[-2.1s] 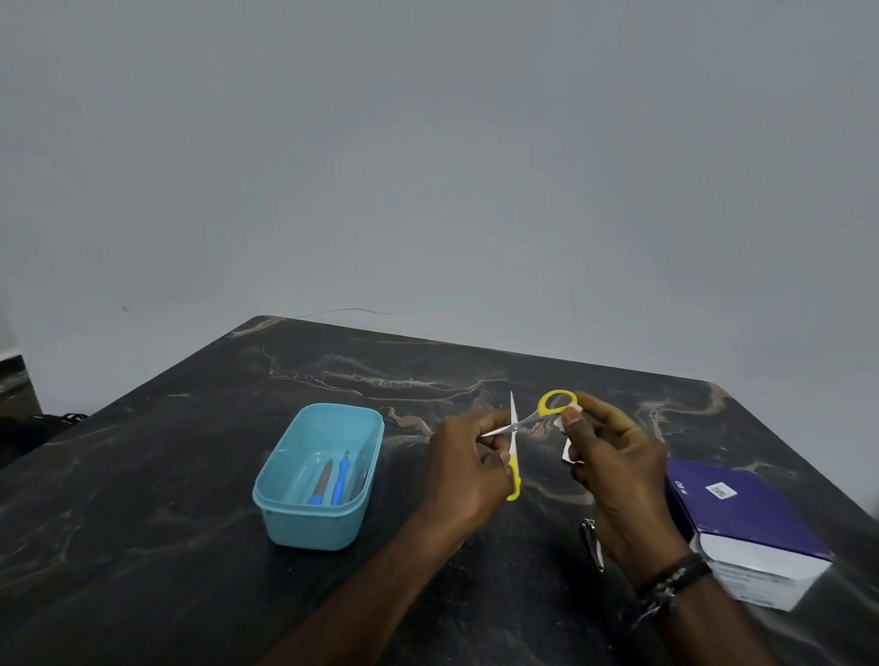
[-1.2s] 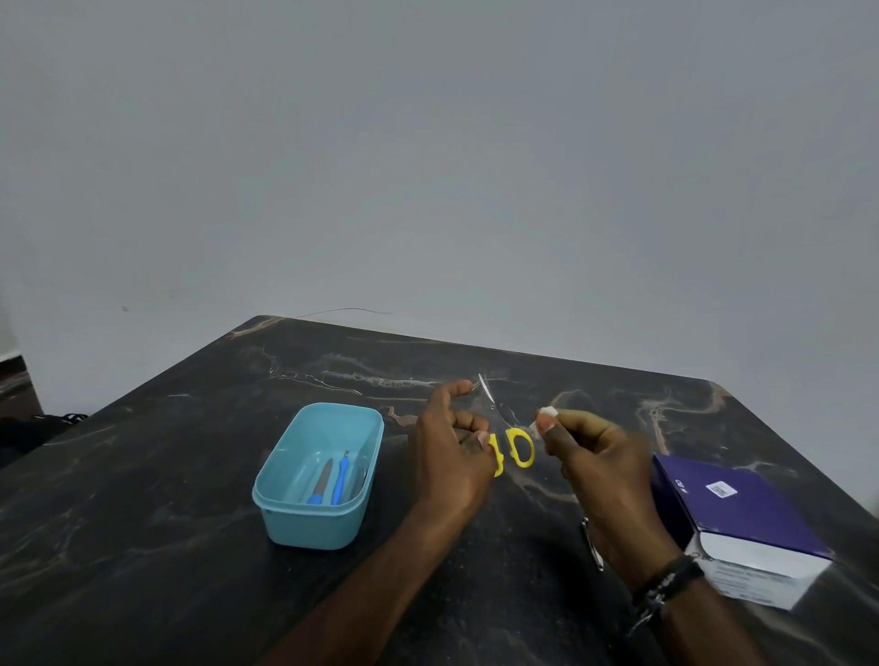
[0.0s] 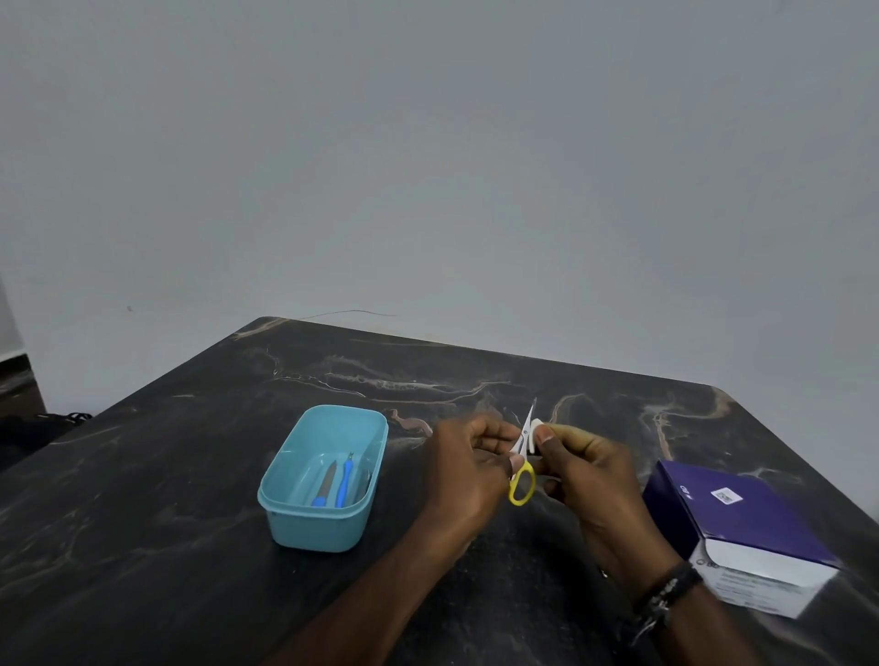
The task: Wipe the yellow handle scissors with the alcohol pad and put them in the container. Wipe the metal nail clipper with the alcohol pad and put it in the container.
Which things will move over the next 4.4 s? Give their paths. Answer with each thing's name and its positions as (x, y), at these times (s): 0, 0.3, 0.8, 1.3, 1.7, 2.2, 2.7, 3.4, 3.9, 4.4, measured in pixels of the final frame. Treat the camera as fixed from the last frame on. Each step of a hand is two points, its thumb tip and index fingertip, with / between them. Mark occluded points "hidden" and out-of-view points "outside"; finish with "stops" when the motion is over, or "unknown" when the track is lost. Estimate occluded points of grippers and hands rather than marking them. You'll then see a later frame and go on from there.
small yellow-handled scissors: (525, 455) (531, 470) (542, 481) (447, 355) (338, 488) (322, 499) stops
small white alcohol pad: (536, 430) (543, 427) (559, 425) (599, 401) (613, 396) (644, 392) (639, 399) (562, 442) (513, 470) (520, 488)
metal nail clipper: (602, 567) (602, 567) (602, 567) (602, 567) (602, 567) (602, 567) (563, 510) (517, 442) (504, 451) (505, 473)
left hand: (525, 459)/(523, 437) (535, 467)/(534, 457) (536, 484)/(548, 473) (445, 336)/(447, 337) (350, 437)/(350, 422) (543, 456)/(520, 454) (575, 529)/(577, 528) (514, 428)/(508, 430) (510, 438)/(512, 436) (510, 440)/(509, 459)
right hand: (536, 431)/(521, 431) (545, 422)/(534, 425) (561, 415)/(549, 426) (601, 393)/(593, 399) (616, 386)/(605, 393) (654, 384)/(648, 384) (648, 398)/(651, 397) (529, 433)/(523, 441) (511, 451)/(504, 473) (510, 466)/(511, 488)

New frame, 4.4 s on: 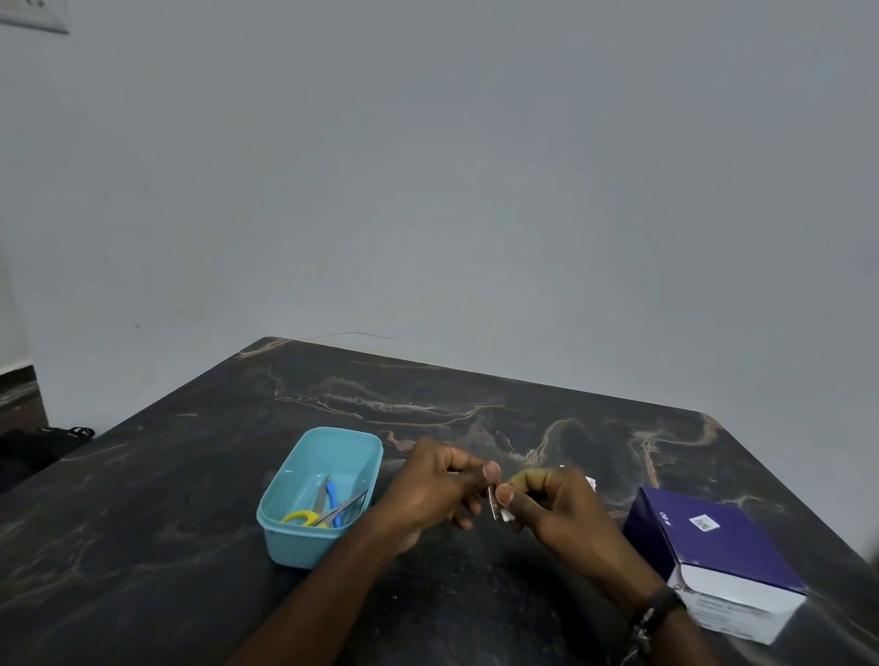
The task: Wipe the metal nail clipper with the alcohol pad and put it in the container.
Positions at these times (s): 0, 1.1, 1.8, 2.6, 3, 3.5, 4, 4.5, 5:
small white alcohol pad: (507, 512) (530, 457) (523, 462) (524, 460) (518, 463) (518, 463) (520, 459) (528, 454) (541, 449)
metal nail clipper: (493, 497) (505, 482) (511, 496) (513, 492) (507, 493) (509, 486) (512, 483) (516, 481) (525, 482)
left hand: (498, 465)/(497, 483) (509, 476)/(521, 476) (514, 488)/(524, 484) (516, 487)/(514, 508) (511, 480)/(510, 499) (512, 474)/(508, 499) (512, 477)/(507, 499) (515, 483)/(508, 502) (523, 488)/(517, 509)
right hand: (497, 491)/(498, 512) (534, 463)/(535, 446) (526, 468)/(511, 466) (514, 468)/(506, 474) (510, 470)/(505, 482) (508, 472)/(509, 483) (509, 470)/(510, 479) (518, 467)/(519, 475) (530, 455)/(530, 466)

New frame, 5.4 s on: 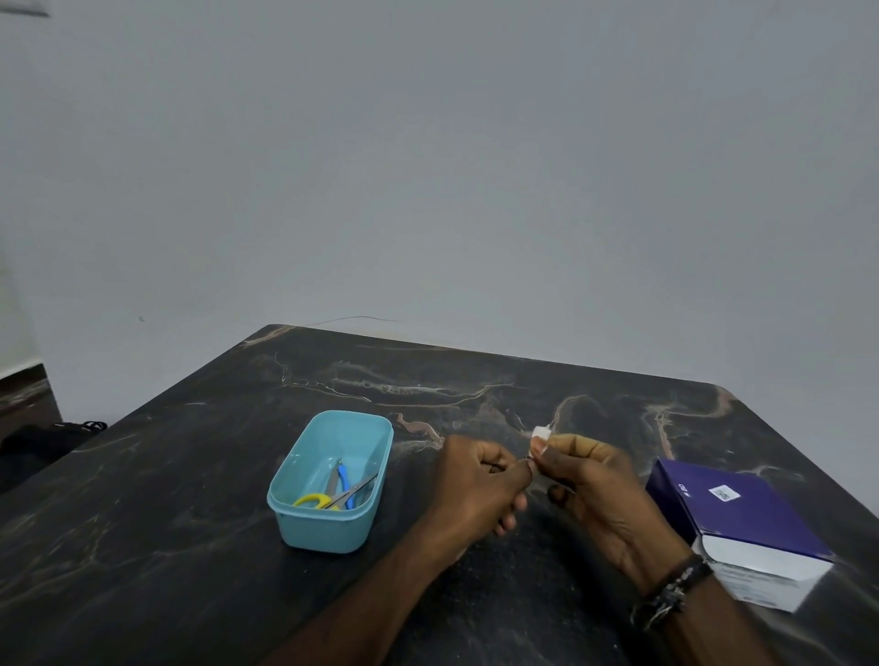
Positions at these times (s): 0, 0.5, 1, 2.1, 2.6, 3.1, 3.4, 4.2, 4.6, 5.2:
small white alcohol pad: (541, 435) (556, 427) (521, 449) (533, 437) (541, 431) (549, 429) (533, 443) (549, 432) (540, 440) (556, 430)
metal nail clipper: (530, 460) (511, 435) (502, 420) (529, 446) (533, 463) (538, 462) (529, 457) (540, 468) (533, 467) (523, 440)
left hand: (535, 458)/(528, 482) (518, 434)/(514, 440) (501, 418)/(506, 417) (526, 456)/(520, 419) (534, 475)/(530, 434) (538, 477)/(543, 421) (527, 473)/(523, 407) (537, 487)/(530, 410) (534, 490)/(524, 413) (511, 441)/(508, 422)
right hand: (531, 445)/(531, 455) (543, 439)/(545, 445) (517, 455)/(511, 468) (529, 442)/(518, 457) (535, 438)/(525, 454) (542, 434)/(528, 447) (527, 450)/(519, 472) (542, 438)/(528, 447) (532, 449)/(522, 461) (548, 437)/(537, 447)

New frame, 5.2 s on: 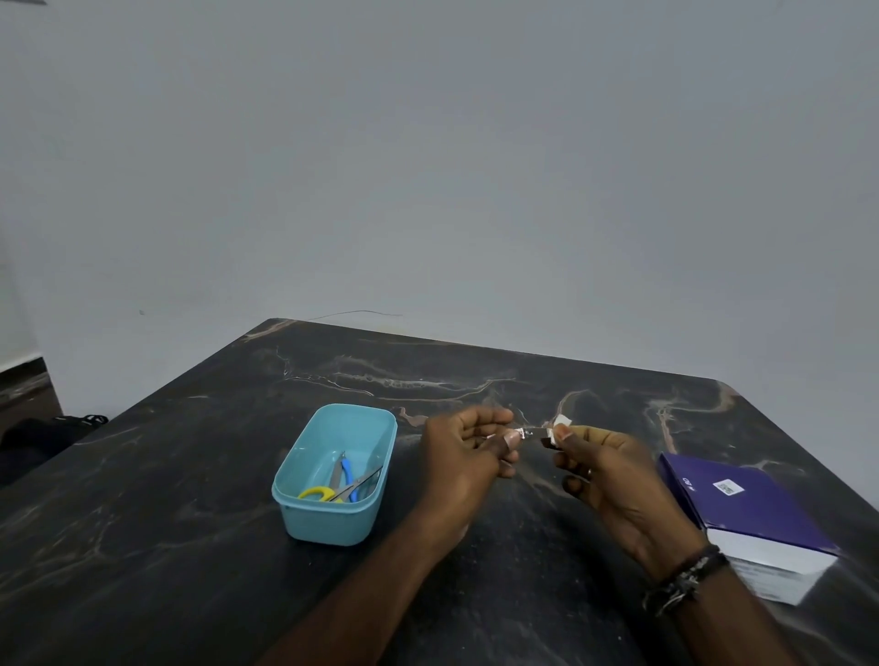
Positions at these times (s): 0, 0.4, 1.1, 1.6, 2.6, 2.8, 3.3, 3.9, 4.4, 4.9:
small white alcohol pad: (560, 424) (521, 453) (500, 484) (499, 478) (512, 463) (517, 460) (519, 455) (521, 457) (530, 462) (525, 452)
metal nail clipper: (527, 434) (506, 435) (498, 453) (502, 450) (508, 444) (506, 444) (506, 444) (513, 442) (516, 443) (505, 455)
left hand: (515, 435)/(512, 415) (498, 413)/(492, 403) (501, 420)/(497, 427) (501, 416)/(496, 414) (507, 427)/(499, 416) (499, 424)/(490, 409) (507, 430)/(498, 415) (503, 451)/(520, 424) (512, 447)/(518, 428) (507, 454)/(506, 440)
right hand: (552, 431)/(541, 440) (518, 459)/(510, 474) (497, 483)/(494, 498) (495, 476)/(495, 497) (510, 462)/(504, 484) (515, 459)/(509, 480) (518, 449)/(505, 468) (515, 451)/(507, 474) (525, 457)/(526, 483) (529, 453)/(534, 469)

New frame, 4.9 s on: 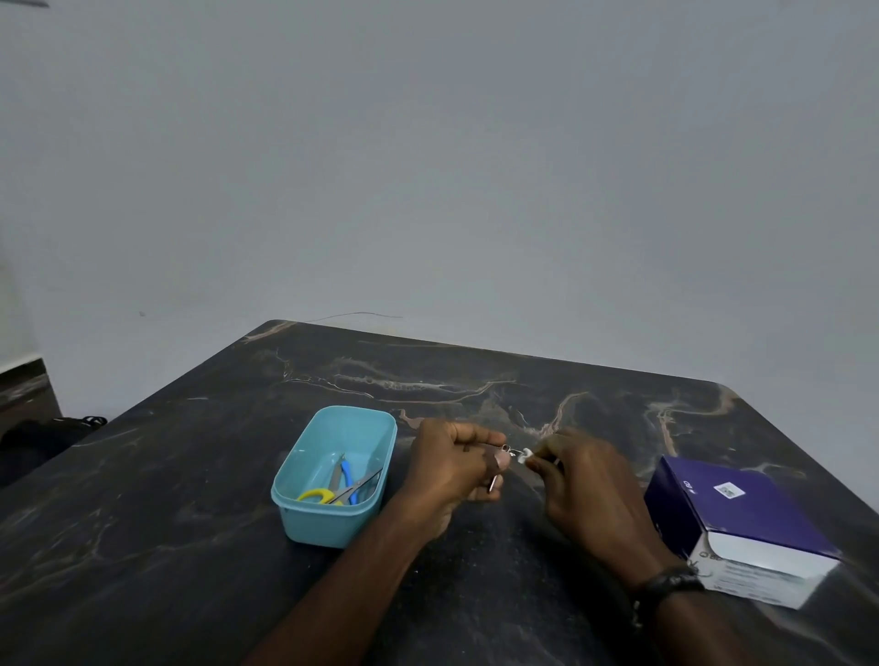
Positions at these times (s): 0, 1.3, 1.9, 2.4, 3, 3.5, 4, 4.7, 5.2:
small white alcohol pad: (525, 455) (514, 446) (507, 459) (503, 468) (506, 460) (499, 464) (510, 459) (536, 436) (542, 427)
metal nail clipper: (505, 457) (491, 448) (497, 443) (499, 448) (507, 443) (507, 440) (509, 435) (522, 445) (506, 454)
left hand: (507, 457)/(506, 443) (492, 438)/(489, 425) (501, 436)/(499, 421) (502, 434)/(501, 422) (506, 429)/(508, 422) (506, 432)/(503, 419) (513, 435)/(508, 425) (520, 447)/(520, 446) (513, 453)/(509, 438)
right hand: (529, 456)/(534, 472) (515, 442)/(509, 455) (513, 450)/(501, 470) (500, 457)/(492, 482) (506, 451)/(495, 475) (495, 459)/(490, 477) (505, 451)/(501, 476) (538, 432)/(526, 442) (545, 426)/(539, 424)

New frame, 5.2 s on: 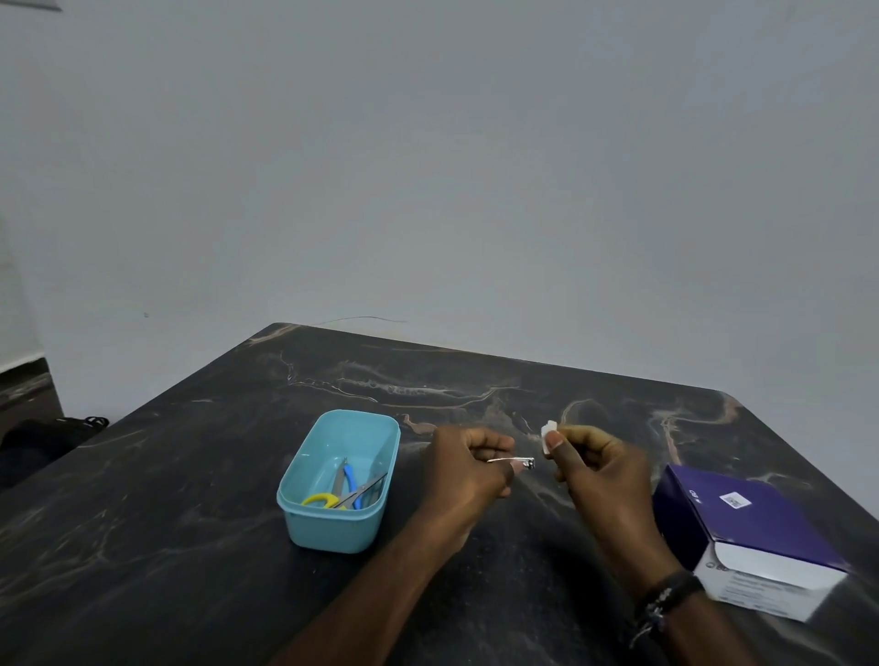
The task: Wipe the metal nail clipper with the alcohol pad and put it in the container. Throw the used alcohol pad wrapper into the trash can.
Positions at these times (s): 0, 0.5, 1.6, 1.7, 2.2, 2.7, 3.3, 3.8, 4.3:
small white alcohol pad: (548, 434) (518, 462) (522, 460) (525, 460) (526, 458) (533, 452) (535, 446) (552, 430) (561, 433)
metal nail clipper: (512, 460) (507, 449) (516, 459) (513, 456) (520, 465) (529, 468) (523, 444) (398, 384) (349, 487)
left hand: (519, 459)/(515, 445) (508, 451)/(507, 437) (534, 462)/(534, 444) (523, 455)/(524, 439) (530, 471)/(531, 453) (540, 473)/(529, 457) (533, 451)/(521, 430) (400, 397)/(395, 394) (355, 467)/(349, 434)
right hand: (551, 432)/(546, 431) (518, 460)/(512, 469) (524, 454)/(515, 461) (527, 452)/(519, 458) (529, 451)/(521, 464) (535, 443)/(527, 454) (537, 444)/(530, 451) (554, 421)/(547, 436) (563, 425)/(567, 412)

